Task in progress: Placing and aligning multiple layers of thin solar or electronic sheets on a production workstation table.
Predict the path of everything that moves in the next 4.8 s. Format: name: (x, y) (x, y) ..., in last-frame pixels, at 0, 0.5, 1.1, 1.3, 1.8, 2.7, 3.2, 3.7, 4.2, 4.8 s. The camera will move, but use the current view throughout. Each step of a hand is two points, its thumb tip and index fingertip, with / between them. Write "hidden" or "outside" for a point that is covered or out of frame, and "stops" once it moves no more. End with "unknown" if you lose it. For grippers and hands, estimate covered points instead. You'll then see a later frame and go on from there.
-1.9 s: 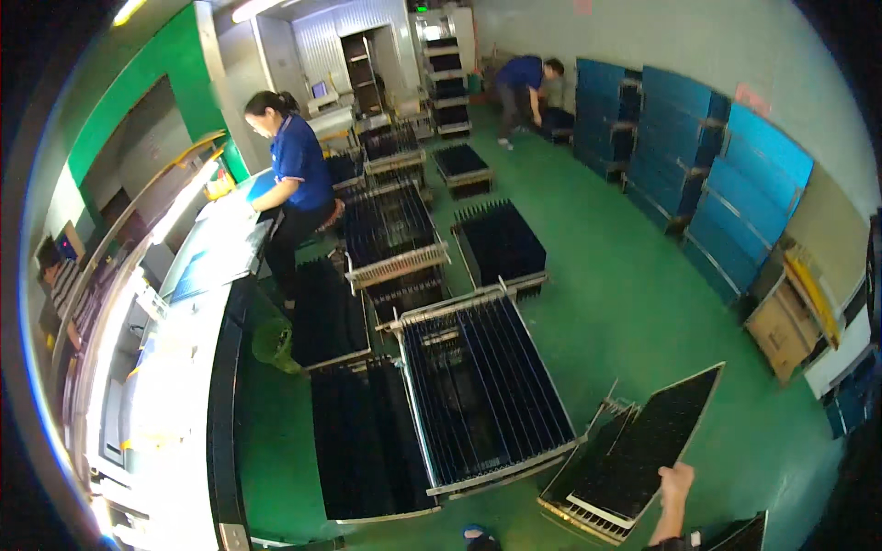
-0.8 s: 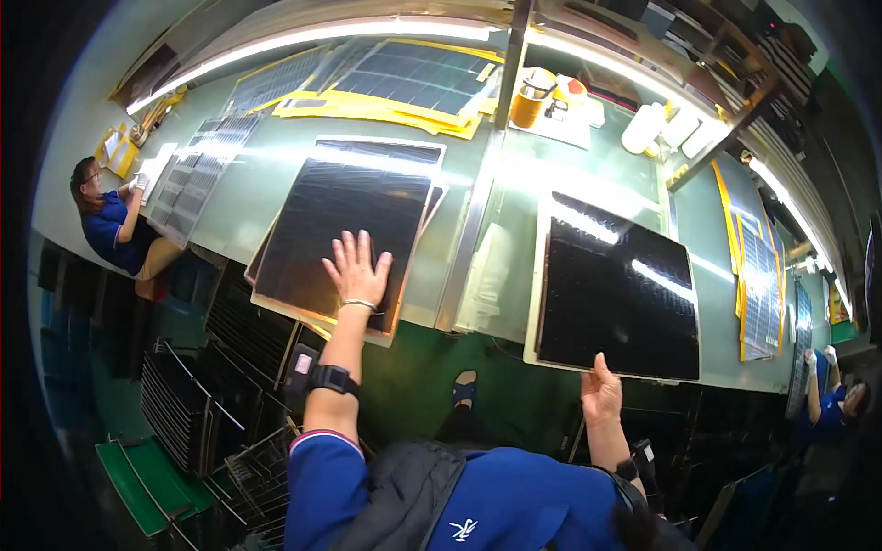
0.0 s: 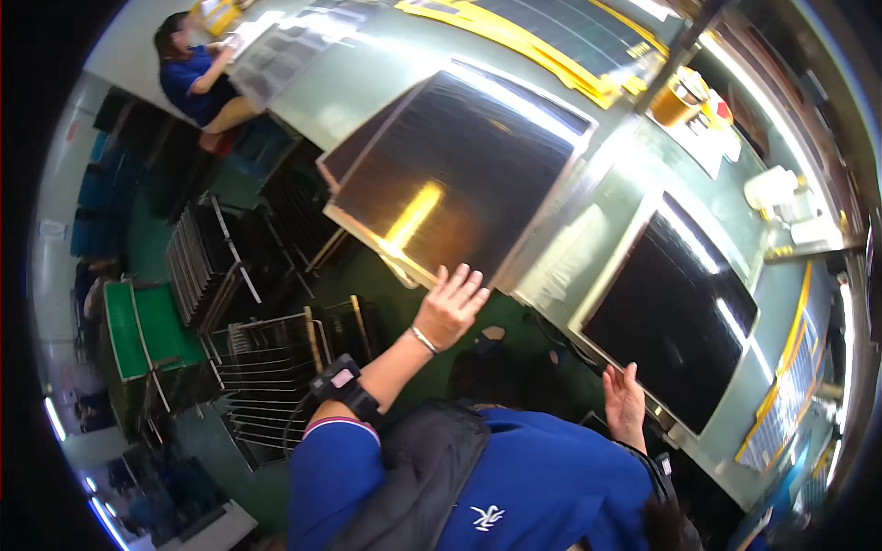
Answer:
black copper-edged panel: (671, 314) (687, 316) (686, 337) (691, 344) (709, 360) (683, 293) stops
left hand: (468, 308)/(480, 289) (462, 327)/(466, 300) (492, 317)/(496, 300) (529, 324)/(528, 312) (553, 278)/(567, 247) (469, 336)/(485, 293) (461, 328)/(466, 298) (470, 325)/(467, 300) (468, 318)/(467, 308) (438, 279)/(441, 274)
right hand: (633, 365)/(621, 366) (632, 363)/(615, 366) (614, 380)/(595, 381) (616, 377)/(593, 376) (632, 376)/(609, 379) (634, 327)/(657, 301) (522, 224)/(513, 199) (519, 239)/(513, 207) (525, 272)/(511, 220) (511, 257)/(503, 226)

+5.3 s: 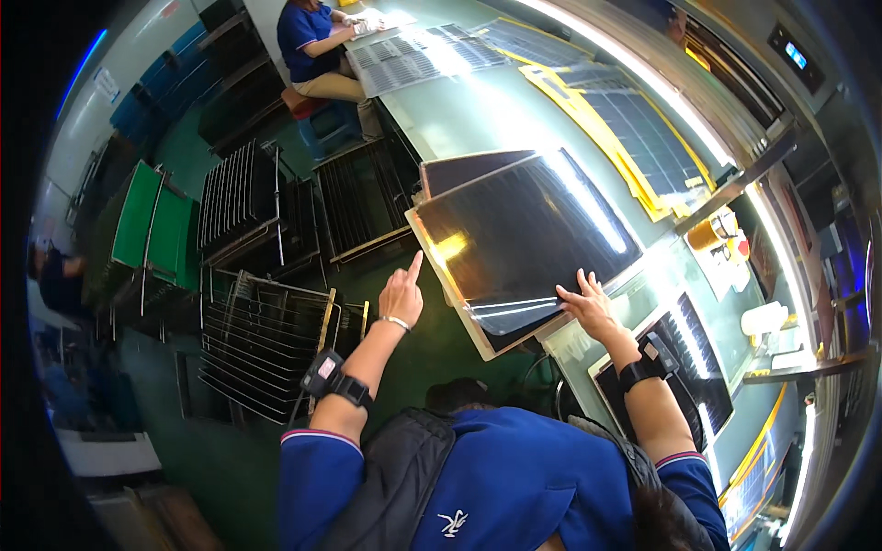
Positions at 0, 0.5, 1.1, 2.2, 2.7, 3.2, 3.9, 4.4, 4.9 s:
transparent film sheet: (524, 244) (532, 239) (503, 167) (615, 428) (640, 405) stops
left hand: (413, 287)/(419, 253) (442, 304)/(455, 296) (552, 300)/(558, 276) (557, 372)/(547, 383) (589, 367)/(599, 351) (590, 374)/(621, 359) (585, 377)/(626, 364) (585, 379)/(623, 360) (575, 375)/(617, 361)
right hand: (563, 307)/(558, 289) (549, 304)/(544, 284) (623, 177)/(612, 166) (554, 475)/(573, 461) (654, 493)/(659, 487) (681, 478)/(687, 473) (685, 480)/(691, 474) (709, 470)/(708, 456) (721, 419)/(727, 413)

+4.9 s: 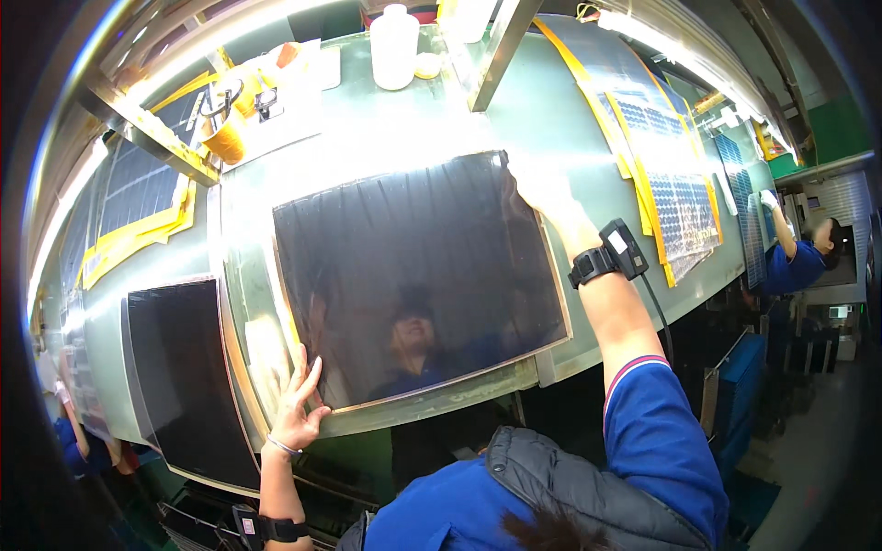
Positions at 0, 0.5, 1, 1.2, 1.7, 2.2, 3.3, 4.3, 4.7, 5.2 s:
black copper-edged panel: (420, 280) (420, 280) (420, 280) (420, 280) (420, 280) (420, 280) (444, 327) (427, 322) stops
black copper-edged panel: (190, 379) (190, 379) (190, 379) (190, 379) (190, 379) (190, 379) (190, 379) (226, 375) (257, 369) (252, 374)
transparent film sheet: (420, 280) (411, 284) (417, 280) (417, 280) (417, 280) (417, 280) (436, 292) hidden hidden hidden
transparent film sheet: hidden hidden hidden hidden hidden hidden hidden (212, 434) (244, 417) (237, 422)
left hand: (326, 415)/(321, 360) (325, 416)/(315, 363) (319, 254)/(294, 223) (304, 223)/(285, 195) (290, 224)/(273, 199) (292, 227)/(263, 200) (267, 462)/(235, 458) (208, 515)/(205, 506) (229, 474)/(204, 471) (352, 482)/(345, 475)
right hand: (515, 167)/(512, 152) (507, 166)/(505, 151) (502, 174)/(506, 151) (498, 193)/(511, 156) (553, 346)/(562, 269) (485, 247)/(484, 211) (683, 265)/(664, 252) (321, 387)/(285, 424) (321, 426)/(325, 423) (319, 435)/(325, 436)

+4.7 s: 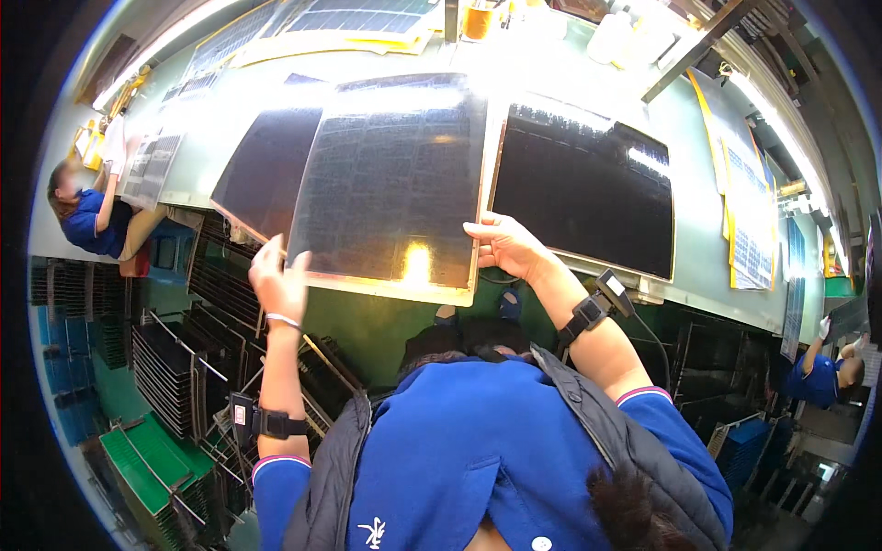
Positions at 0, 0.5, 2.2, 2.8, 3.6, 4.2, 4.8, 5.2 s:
black copper-edged panel: (393, 186) (378, 192) (559, 197) outside (513, 549) (505, 542) (517, 537) (520, 530)
transparent film sheet: (393, 186) (371, 194) (383, 171) (493, 147) hidden hidden hidden hidden
left hand: (303, 253)/(277, 236) (445, 309)/(439, 301) (303, 158)/(305, 164) (429, 145)/(429, 138) (614, 253)/(619, 236) (653, 290)/(660, 275) (670, 296)/(678, 283) (690, 291)/(701, 277)
right hand: (468, 224)/(469, 227) (453, 238)/(456, 244) (621, 243)/(621, 225) outside (502, 545)/(498, 550) (498, 538)/(493, 543) (508, 540)/(510, 542) (519, 546)/outside

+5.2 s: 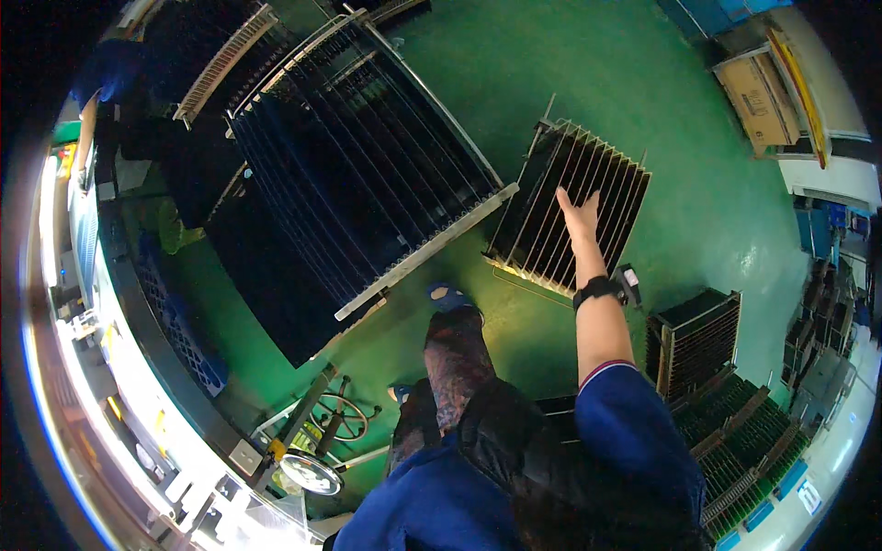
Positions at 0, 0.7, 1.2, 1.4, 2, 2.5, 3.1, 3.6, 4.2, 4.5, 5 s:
transparent film sheet: hidden outside (283, 464) (279, 486) (275, 482) stops
left hand: (234, 524)/(222, 516) outside (348, 536)/(348, 543) (342, 540)/(340, 534) (335, 534)/(322, 537) (336, 533)/(321, 535) (337, 532)/(322, 534) (346, 533)/(331, 532) (345, 535)/(332, 533) (339, 533)/(328, 535) (289, 527)/(288, 534)
right hand: (556, 189)/(594, 191) (341, 418)/(340, 409) (236, 470)/(237, 460) (222, 473)/(221, 463) (212, 456)/(210, 456) (212, 456)/(210, 455) (211, 463)/(210, 461) (212, 472)/(210, 463) (211, 473)/(207, 471) (213, 472)/(205, 468) (221, 475)/(207, 471)

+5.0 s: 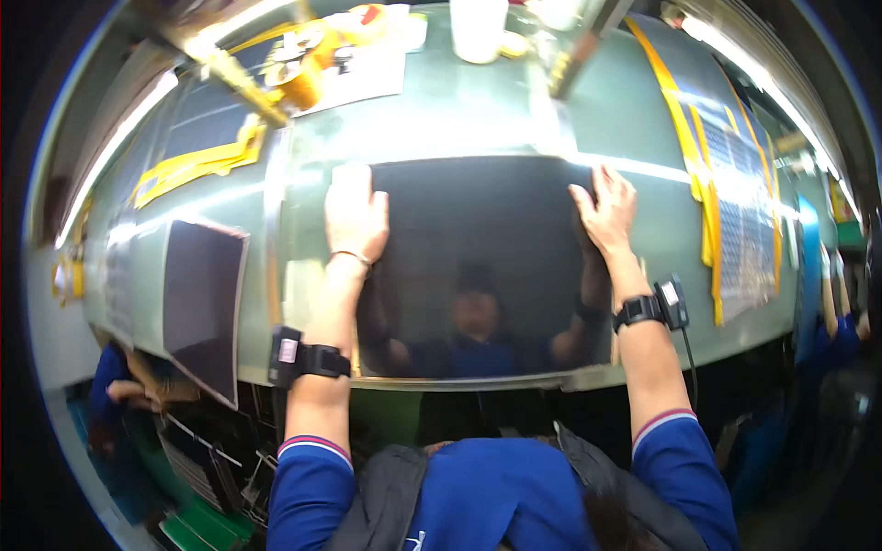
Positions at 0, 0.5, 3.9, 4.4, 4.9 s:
black copper-edged panel: hidden hidden (128, 505) (312, 284) (433, 269)
left hand: (374, 196)/(357, 170) (354, 185)/(337, 160) (181, 542)/(182, 536) (331, 440)/(345, 420) (231, 398)/(236, 401)
right hand: (570, 193)/(594, 167) (590, 359)/(618, 285) (283, 391)/(280, 367) (444, 364)/(425, 363) (527, 358)/(518, 360)

